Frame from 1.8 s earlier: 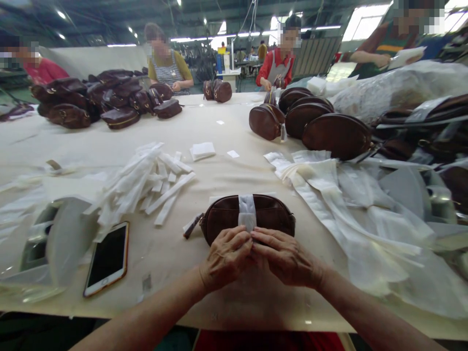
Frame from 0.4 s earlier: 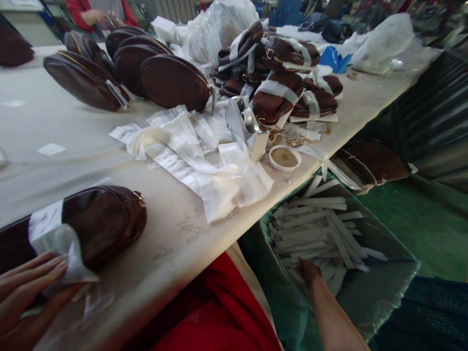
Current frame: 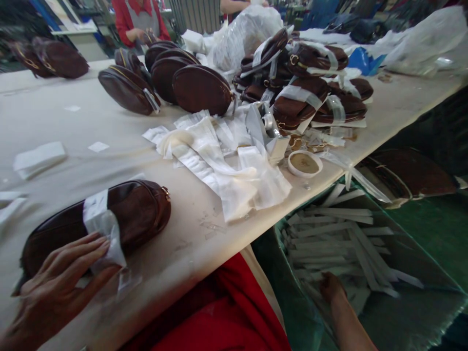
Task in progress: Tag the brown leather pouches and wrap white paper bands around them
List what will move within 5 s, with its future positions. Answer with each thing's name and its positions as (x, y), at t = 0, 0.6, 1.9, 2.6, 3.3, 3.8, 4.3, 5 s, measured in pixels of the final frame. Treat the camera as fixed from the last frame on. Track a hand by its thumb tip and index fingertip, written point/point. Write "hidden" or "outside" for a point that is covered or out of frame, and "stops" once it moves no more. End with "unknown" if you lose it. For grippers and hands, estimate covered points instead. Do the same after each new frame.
brown leather pouch: hidden (98, 226) (88, 224) (82, 225) (87, 224) (92, 226) (87, 229) (94, 225)
white paper band: hidden (98, 234) (90, 236) (75, 224) (82, 221) (91, 230) (88, 230) (81, 232)
long white paper strip: hidden (224, 255) (173, 226) (53, 293) stops

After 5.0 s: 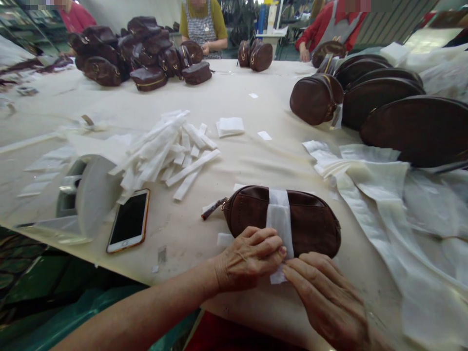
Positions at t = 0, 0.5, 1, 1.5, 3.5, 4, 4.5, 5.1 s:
brown leather pouch: (284, 221) (283, 215) (284, 214) (286, 215) hidden (275, 219) (279, 222) (267, 217)
white paper band: (279, 224) (279, 211) (280, 211) (281, 210) hidden (285, 219) (278, 216) (277, 213)
left hand: (275, 260)/(285, 255) (267, 259)/(275, 259) (275, 260)/(286, 257) (276, 260)/(284, 254) unknown
right hand: (303, 283)/(281, 276) (287, 238)/(280, 239) (289, 234)/(283, 240) (287, 227)/(288, 240) unknown

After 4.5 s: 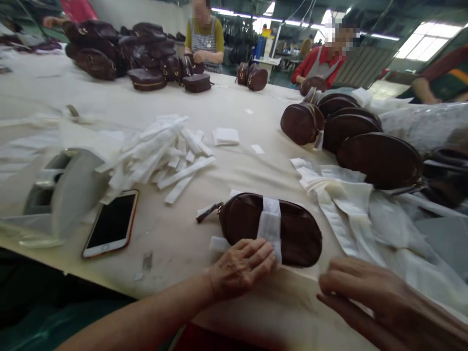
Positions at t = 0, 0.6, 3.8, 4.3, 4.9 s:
brown leather pouch: (271, 229) (260, 225) hidden hidden (275, 232)
white paper band: (270, 224) (272, 224) hidden hidden (270, 254)
brown hang tag with string: hidden hidden outside outside (457, 278)

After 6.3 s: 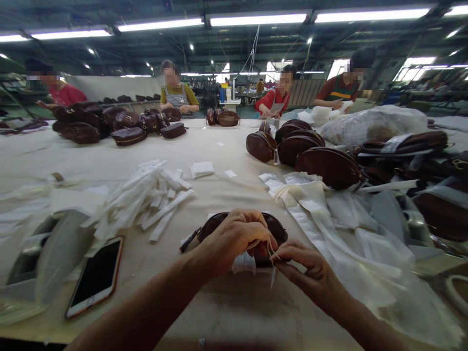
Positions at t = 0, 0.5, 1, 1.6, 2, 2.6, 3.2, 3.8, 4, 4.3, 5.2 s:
brown leather pouch: (241, 238) (241, 238) (241, 238) (240, 242) (237, 241) (233, 238) (234, 240) (234, 242) (232, 242) (228, 244) (227, 245)
white paper band: (244, 262) (244, 262) (244, 262) (242, 247) (241, 246) (239, 245) (241, 246) (241, 246) (240, 246) (236, 247) (233, 248)
brown hang tag with string: (273, 276) (251, 268) (218, 239) (214, 228) hidden hidden hidden hidden hidden hidden hidden
left hand: (269, 239)/(271, 244) (251, 227)/(248, 231) (221, 214)/(215, 216) (192, 236)/(197, 237) unknown
right hand: (277, 263)/(271, 267) (265, 256)/(261, 254) (227, 221)/(229, 221) (205, 219)/(214, 226) (198, 217)/(205, 223) (190, 217)/(201, 224) (198, 220)/(206, 226) (200, 225)/(204, 232) (200, 225)/(203, 232) (198, 227)/(198, 232) (194, 230)/(196, 236)

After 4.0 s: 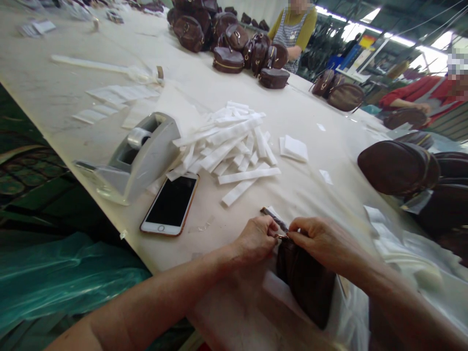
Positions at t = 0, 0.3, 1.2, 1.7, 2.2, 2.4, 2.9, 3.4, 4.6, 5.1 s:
brown leather pouch: (322, 285) (321, 287) (320, 289) (322, 291) (320, 290) (320, 290) (320, 292) (321, 293) (320, 298) (320, 298)
white paper band: (350, 316) (349, 317) (346, 319) (347, 322) (345, 320) (345, 320) (344, 320) (344, 323) (339, 337) (339, 337)
brown hang tag with string: hidden hidden hidden hidden hidden hidden hidden hidden (297, 281) (293, 267)
left hand: (276, 241)/(278, 236) (265, 232)/(267, 223) (266, 230)/(272, 226) (274, 234)/(273, 234) (271, 233)/(272, 233) (271, 235)/(273, 234) (269, 238)/(271, 236) (278, 236)/(268, 232) (278, 221)/(271, 219) (267, 207)/(261, 210)
right hand: (293, 233)/(291, 244) (290, 234)/(285, 239) (281, 232)/(277, 238) (282, 234)/(277, 239) (282, 234)/(277, 240) (280, 233)/(274, 237) (279, 235)/(276, 241) (280, 233)/(276, 236) (291, 257)/(282, 243) (295, 256)/(276, 235)

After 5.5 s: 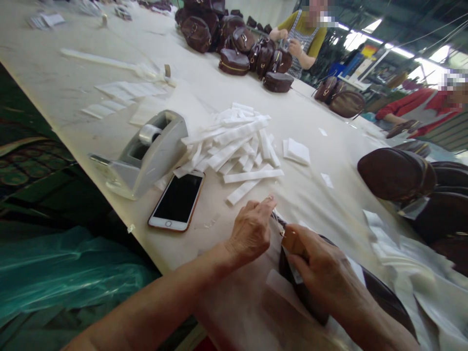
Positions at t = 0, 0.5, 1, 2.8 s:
brown leather pouch: (325, 294) (325, 294) (325, 294) (411, 330)
white paper band: (341, 333) (341, 333) (341, 333) outside
brown hang tag with string: (295, 263) (298, 234) (304, 241) hidden
left hand: (269, 222)/(279, 202) (264, 224)/(267, 222) (267, 206)/(268, 204) (290, 238)/(289, 225)
right hand: (298, 251)/(284, 237) (307, 238)/(299, 233) (307, 249)/(300, 230) (313, 228)/(300, 220)

